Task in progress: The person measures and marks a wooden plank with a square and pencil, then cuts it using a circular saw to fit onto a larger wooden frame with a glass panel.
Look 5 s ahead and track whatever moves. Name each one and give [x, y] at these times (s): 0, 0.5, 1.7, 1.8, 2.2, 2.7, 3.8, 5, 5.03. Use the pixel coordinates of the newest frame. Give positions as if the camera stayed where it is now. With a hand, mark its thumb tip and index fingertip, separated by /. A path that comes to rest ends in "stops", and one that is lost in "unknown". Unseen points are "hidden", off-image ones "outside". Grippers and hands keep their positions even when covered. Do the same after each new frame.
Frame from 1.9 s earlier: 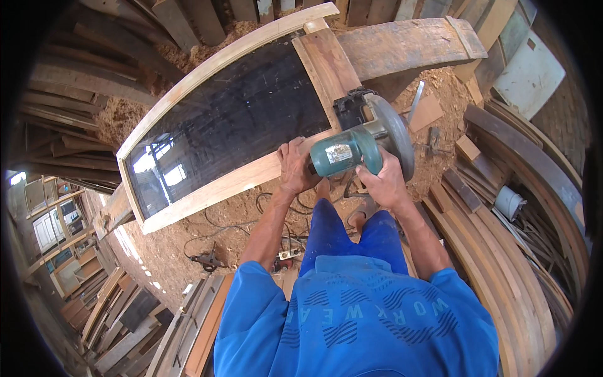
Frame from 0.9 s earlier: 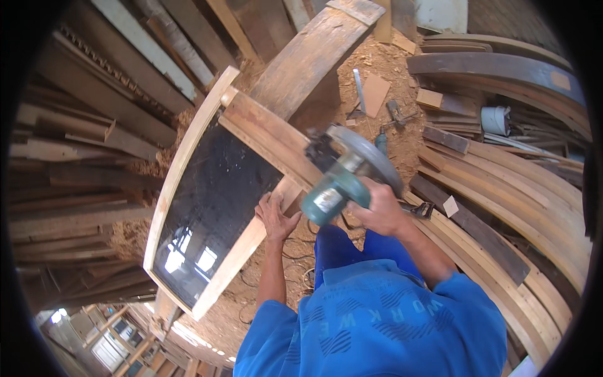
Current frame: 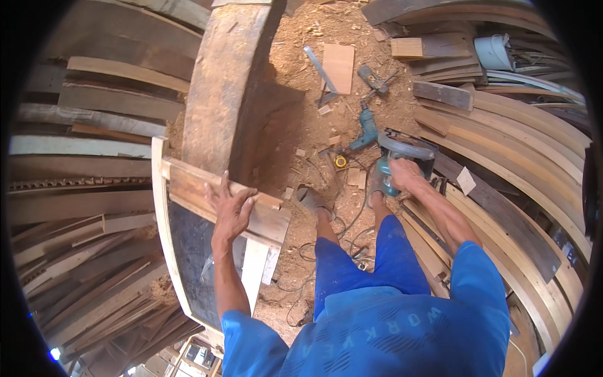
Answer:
teal circular saw: [405, 156] [411, 119] [388, 133] stops
wooden frame with glass panel: [207, 254] [207, 254] [207, 254] [207, 254] [207, 254] [207, 254] [205, 260] [187, 269] [183, 268]
wooden guide plank with cross strip: [224, 200] [230, 192] [225, 189] [220, 193] [217, 200] [192, 146] [212, 60] stops
left hand: [251, 200]/[252, 191] [253, 210]/[247, 197] [258, 211]/[261, 205] [257, 208]/[259, 203] [267, 191]/[260, 176] [213, 241]/[200, 237] [192, 259]/[176, 263] [145, 289]/[148, 290] [142, 292]/[145, 293]
right hand: [397, 177]/[396, 168] [401, 138]/[401, 135] [382, 181]/[385, 177] [373, 196]/[373, 189] [286, 229]/[286, 225] [293, 166]/[287, 160] [315, 187]/[316, 185] [292, 215]/[284, 215] [289, 214]/[281, 213]

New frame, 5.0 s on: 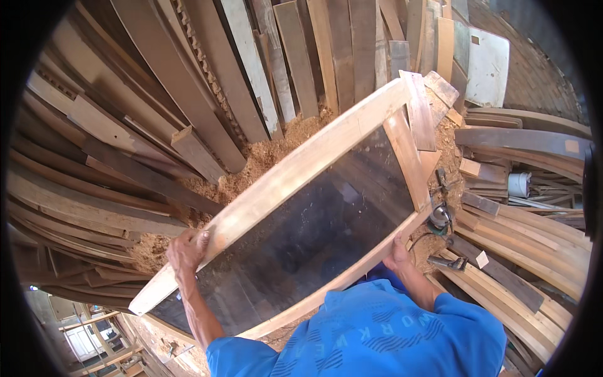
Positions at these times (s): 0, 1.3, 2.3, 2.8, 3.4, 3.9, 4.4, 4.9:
wooden frame with glass panel: [301, 231] [287, 226] [335, 303] [327, 280] [309, 263] [298, 245] [317, 231] [321, 223]
left hand: [209, 231]/[194, 237] [190, 296]/[166, 298] outside/[255, 367] [298, 358]/[302, 345] [274, 342]/[282, 330] [257, 325]/[273, 318] [327, 168]/[331, 150] [331, 156]/[333, 140]
right hand: [398, 231]/[386, 231] [356, 191]/[344, 197] [470, 207]/[457, 199] [452, 226]/[439, 224] [431, 226]/[417, 226] [409, 216]/[398, 216] [410, 221]/[399, 219] [409, 223]/[400, 220]

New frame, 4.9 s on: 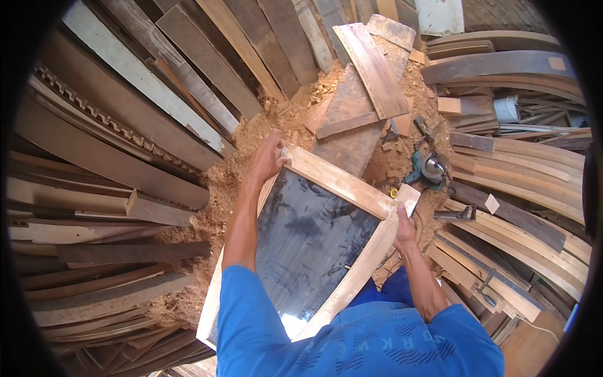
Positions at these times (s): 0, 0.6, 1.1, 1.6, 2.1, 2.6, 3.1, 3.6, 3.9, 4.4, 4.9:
wooden frame with glass panel: [301, 243] [301, 249] [299, 255] [302, 256] [290, 264] stops
wooden guide plank with cross strip: [371, 72] [371, 72] [371, 72] [377, 78] [401, 96] [338, 201] [306, 234] [296, 239] stops
metal try square: [397, 124] [397, 124] [397, 124] [397, 124] [397, 124] [397, 124] [397, 124] [397, 124] [397, 124] [397, 124] [412, 136]
dark pencil: hidden hidden hidden hidden hidden hidden hidden hidden hidden [399, 131] [415, 140]
left hand: [287, 160]/[283, 140] [272, 174]/[248, 162] [381, 239]/[364, 213] [380, 237]/[372, 214] [353, 243]/[336, 230] [328, 289]/[320, 283] [313, 296]/[292, 288] [373, 263]/[357, 241] [358, 275]/[325, 258] [354, 262]/[315, 245] [368, 262]/[335, 238]
right hand: [403, 203]/[391, 201] [392, 211]/[384, 205] [408, 211]/[404, 214] [396, 103]/[390, 108] [436, 130]/[423, 126] [384, 226]/[373, 221] [349, 270]/[351, 270] [398, 180]/[397, 180] [383, 153]/[381, 146] [390, 137]/[391, 141] [405, 149]/[406, 150]

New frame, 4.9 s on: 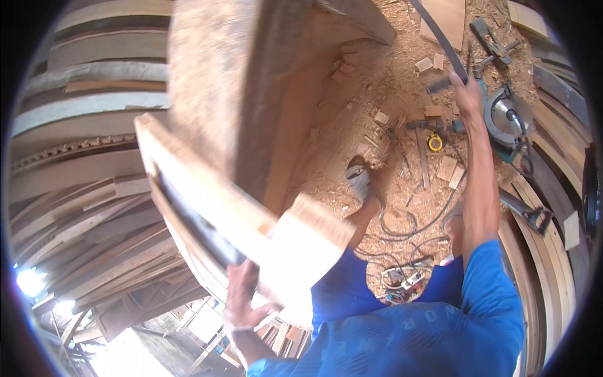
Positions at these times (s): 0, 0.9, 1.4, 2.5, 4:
metal try square: [445, 45] [135, 330] [130, 323] [132, 307] [520, 184]
dark pencil: [469, 58] [356, 239] [365, 235] [324, 303] hidden
left hand: [279, 309]/[246, 256] [336, 284]/[306, 257] [339, 283]/[313, 255] [341, 284]/[317, 257] [319, 265]/[279, 233]
right hand: [450, 73]/[452, 74] [333, 268]/[339, 261] [337, 263]/[345, 255] [295, 285]/[286, 266] [500, 180]/[493, 182]

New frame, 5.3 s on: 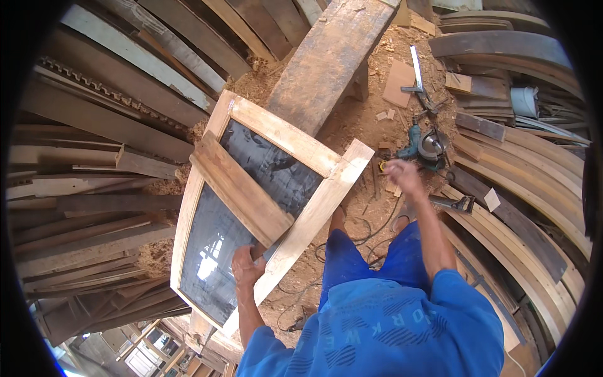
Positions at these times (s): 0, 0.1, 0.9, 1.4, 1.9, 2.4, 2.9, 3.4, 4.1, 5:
teal circular saw: [432, 148] [432, 148] [432, 148] [432, 148] [432, 148] [432, 148] [432, 148] [432, 148] [429, 173] [417, 200]
wooden frame with glass panel: [243, 212] [243, 212] [243, 212] [243, 212] [243, 212] [243, 212] [243, 212] [243, 212] [243, 212] [233, 227]
wooden guide plank with cross strip: [241, 190] [243, 189] [296, 158] [297, 159] [297, 159] [298, 159] [298, 158] [285, 173] [289, 161] [298, 154]
left hand: [260, 256]/[251, 245] [269, 256]/[259, 247] [325, 236]/[327, 213] [329, 236]/[332, 216] [329, 234]/[332, 215] [328, 236]/[332, 217] [327, 238]/[332, 217] [313, 249]/[321, 233] [318, 238]/[321, 217] [325, 230]/[331, 208]
right hand: [390, 168]/[386, 166] [373, 188]/[369, 188] [345, 199]/[342, 191] [348, 195]/[344, 192] [348, 195]/[344, 191] [347, 195]/[343, 192] [369, 194]/[363, 196] [419, 176]/[420, 169] [429, 183]/[431, 172] [423, 236]/[423, 218]

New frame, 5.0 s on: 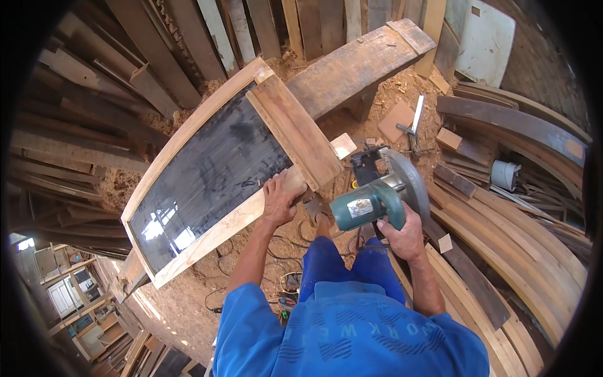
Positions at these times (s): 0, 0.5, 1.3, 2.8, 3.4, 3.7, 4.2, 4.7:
teal circular saw: [382, 191] [361, 191] [382, 191] [348, 191] [335, 190] [332, 184] [341, 190] [392, 195]
left hand: [291, 206]/[304, 187] [294, 208]/[303, 187] [295, 204]/[304, 188] [296, 208]/[286, 186] [297, 208]/[288, 186] [297, 208]/[287, 187] stops
right hand: [379, 222]/[383, 209] [362, 220]/[367, 203] [389, 218]/[392, 206] [353, 219]/[357, 209] [342, 219]/[343, 208] [338, 215]/[338, 203] [350, 219]/[351, 205] [393, 220]/[395, 206]

